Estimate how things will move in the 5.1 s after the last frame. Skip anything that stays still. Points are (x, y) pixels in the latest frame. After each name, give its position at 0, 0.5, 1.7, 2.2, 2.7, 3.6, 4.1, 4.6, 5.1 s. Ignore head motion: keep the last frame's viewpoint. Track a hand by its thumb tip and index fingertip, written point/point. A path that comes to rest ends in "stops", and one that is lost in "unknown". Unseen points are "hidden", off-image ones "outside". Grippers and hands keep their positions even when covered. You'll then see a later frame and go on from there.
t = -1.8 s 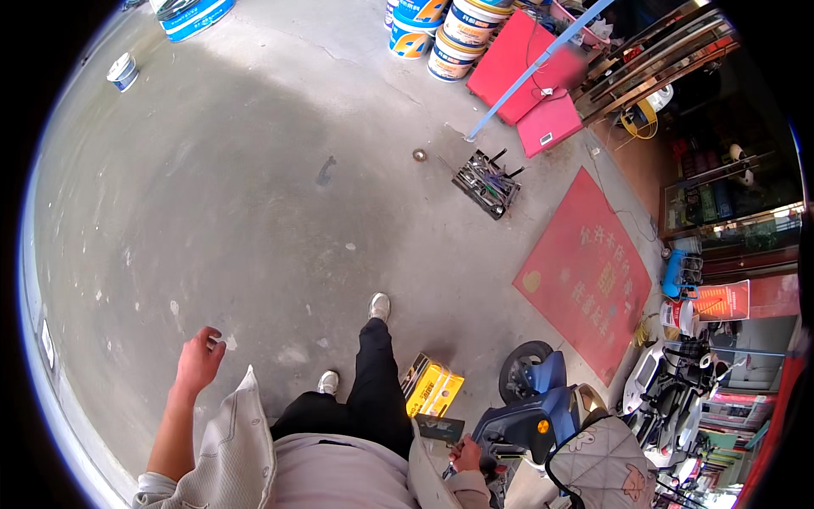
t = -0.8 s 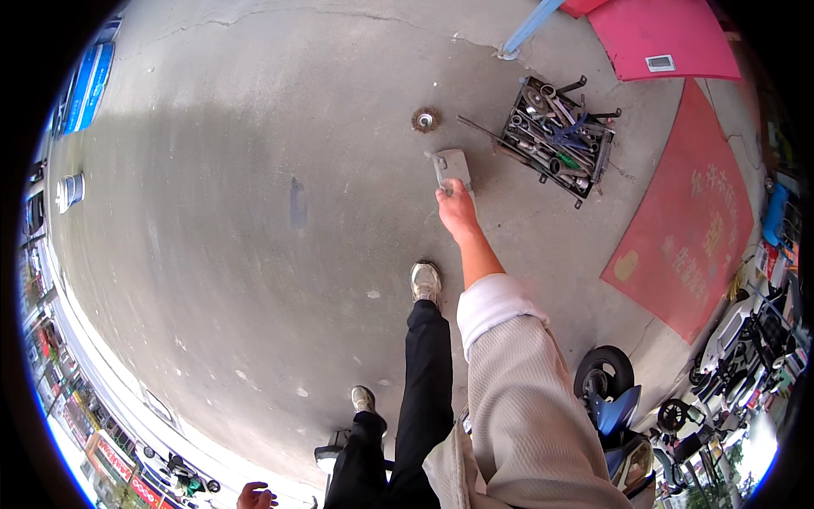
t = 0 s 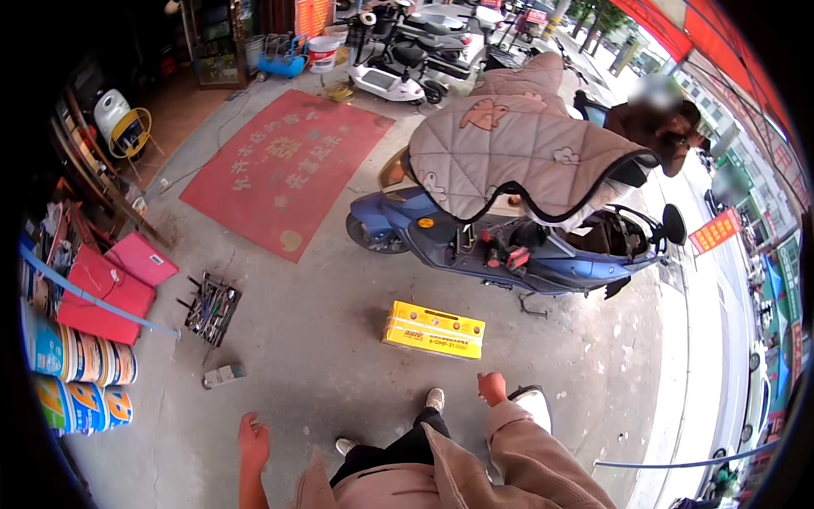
green and grey battery: hidden hidden (561, 283) (562, 275) (581, 250) (468, 333) (281, 340) (233, 353) (233, 353)
left hand: (267, 423)/(266, 423) (426, 357)/(418, 352) (517, 427)/(511, 434) (547, 411)/(542, 419) (505, 414)/(505, 420) outside (431, 506)/(433, 506) (377, 496)/(381, 496) outside
right hand: (483, 378)/(484, 386) (538, 427)/(534, 430) (574, 289)/(567, 276) (574, 284)/(567, 268) (595, 257)/(585, 244) (481, 332)/(471, 304) (299, 342)/(291, 322) (231, 346)/(226, 339) (223, 342)/(223, 338)

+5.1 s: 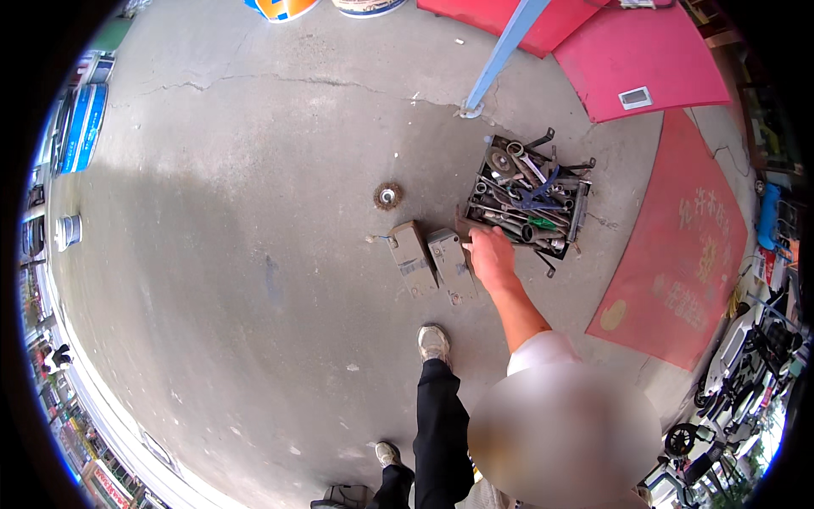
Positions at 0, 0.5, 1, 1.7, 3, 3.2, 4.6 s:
long metal socket extension bar: (490, 229) outside outside outside (575, 504) stops
left hand: outside (284, 415)/(286, 406) outside outside outside outside (269, 506)/outside
right hand: (473, 245)/(480, 241) outside outside outside outside outside outside

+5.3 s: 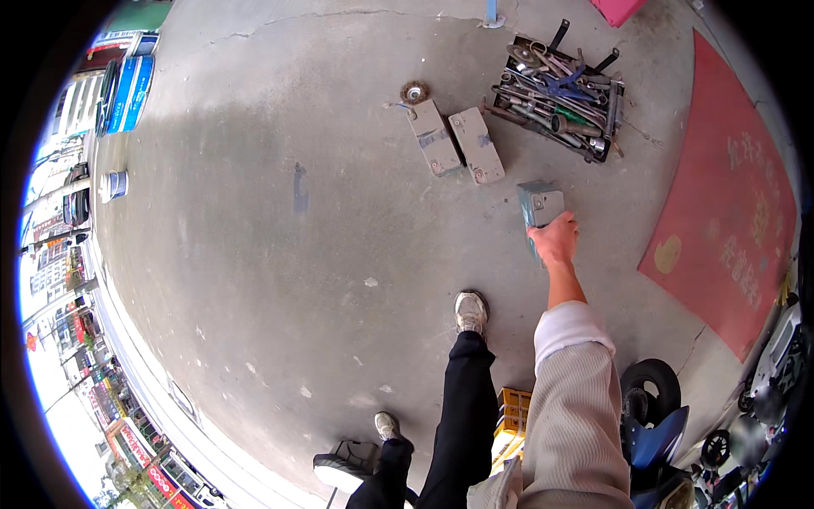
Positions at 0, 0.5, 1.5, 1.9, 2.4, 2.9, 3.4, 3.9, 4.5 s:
green and grey battery: (542, 213) (500, 165) stops
black and red cordless impact wrench: outside outside outside outside outside (574, 506) outside outside outside
left hand: outside (270, 502)/outside outside outside outside (583, 494)/(592, 486) outside/(555, 508) outside outside
right hand: (526, 232)/(558, 218) (485, 304)/(494, 294) outside outside outside outside outside outside outside

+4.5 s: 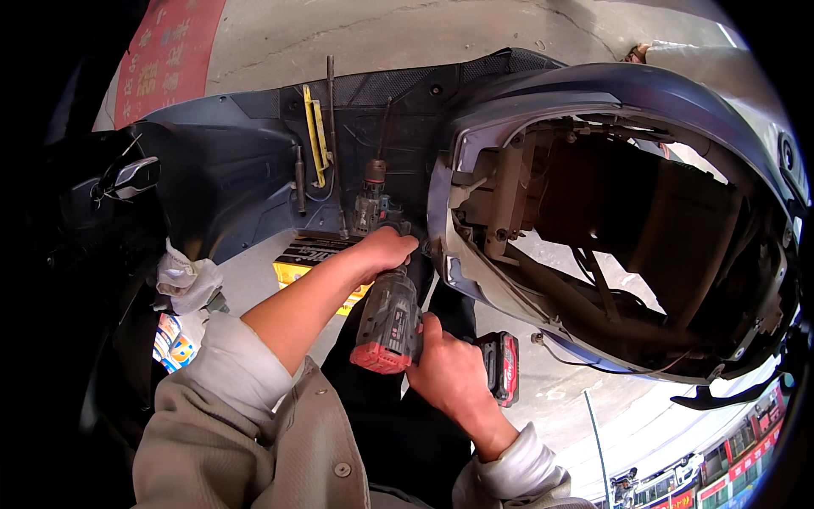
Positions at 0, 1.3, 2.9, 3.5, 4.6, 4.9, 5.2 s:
long metal socket extension bar: (336, 146) (333, 228) (591, 393) (577, 363) (570, 365) (574, 360) (573, 358)
black and red cordless impact wrench: (407, 331) (523, 447) (612, 470) (562, 468) (560, 472) (561, 475) (577, 456)
left hand: (418, 241)/(410, 260) (329, 179)/(326, 222) (606, 359)/(601, 387) (572, 332)/(572, 373) (564, 341)/(563, 361) (564, 344)/(565, 365) (568, 332)/(571, 355)
right hand: (415, 358)/(432, 322) (480, 446)/(485, 423) outside/(595, 487) outside/(585, 496) outside/(596, 501) outside/(598, 504) outside/(605, 493)

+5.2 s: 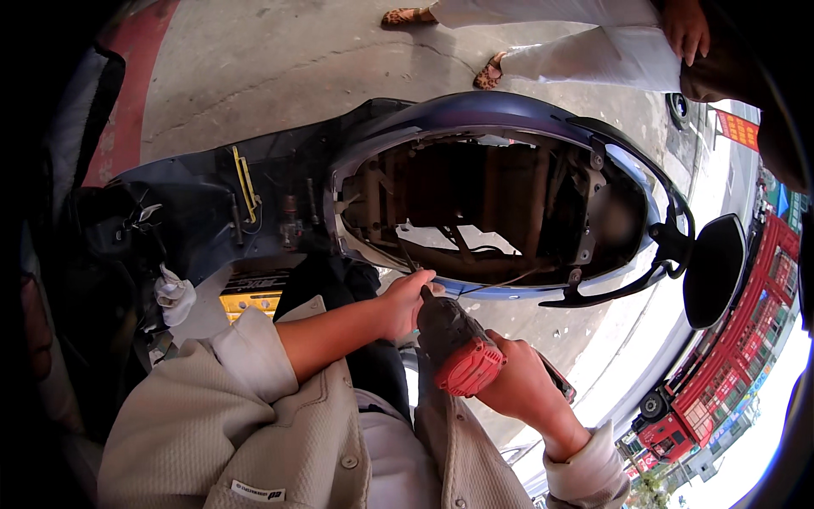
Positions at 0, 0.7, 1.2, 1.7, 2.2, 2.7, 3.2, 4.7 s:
long metal socket extension bar: (413, 270) (407, 269) (415, 276) (401, 289) (406, 280) (490, 283) (480, 222) (445, 168)
black and red cordless impact wrench: (460, 346) (452, 367) (453, 369) (450, 385) (464, 378) (582, 404) (573, 334) (514, 208)
left hand: (430, 272)/(443, 290) (422, 274)/(432, 295) (414, 241)/(403, 243) (390, 236)/(390, 236) (387, 233)/(387, 234) (420, 211)/(426, 212) (429, 169)/(443, 181) (398, 151)/(420, 160)
right hand: (462, 371)/(484, 358) (454, 387)/(481, 368) (454, 391)/(481, 375) (468, 398)/(479, 381) (469, 400)/(482, 369) (554, 422)/(560, 399) (539, 366)/(546, 336) (489, 254)/(498, 219)

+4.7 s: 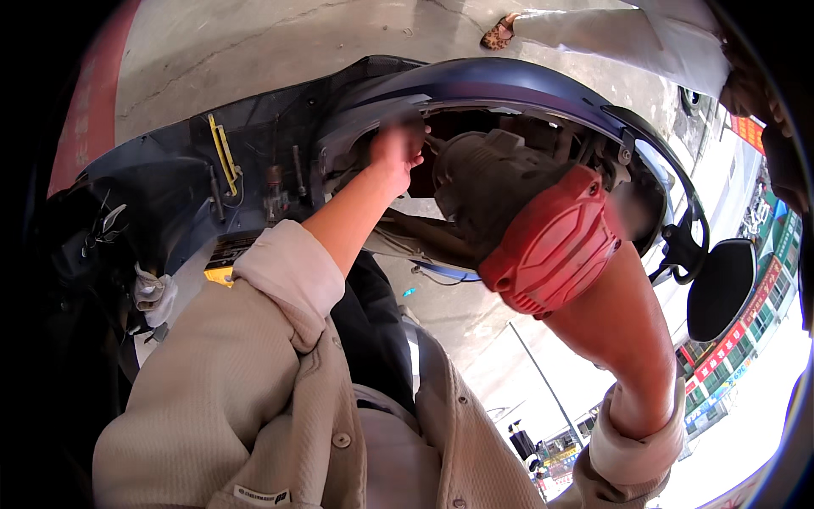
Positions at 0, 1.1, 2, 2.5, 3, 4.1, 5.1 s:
long metal socket extension bar: (429, 143) hidden (416, 120) (533, 240) (211, 160) (207, 136) (207, 136)
black and red cordless impact wrench: (528, 216) (559, 155) (584, 210) (666, 370) (349, 306) (236, 227) (236, 227)
left hand: (369, 117)/(395, 126) (378, 125)/(365, 124) (365, 113)/(352, 109) (394, 174)/(397, 169) (210, 225)/(255, 235) (198, 169)/(215, 184) (318, 110)/(299, 110)
right hand: (497, 273)/(507, 228) (522, 232)/(539, 197) (552, 263)/(562, 227) (594, 302)/(601, 270) (346, 345)/(331, 310) (316, 239)/(309, 220) (352, 181)/(354, 181)

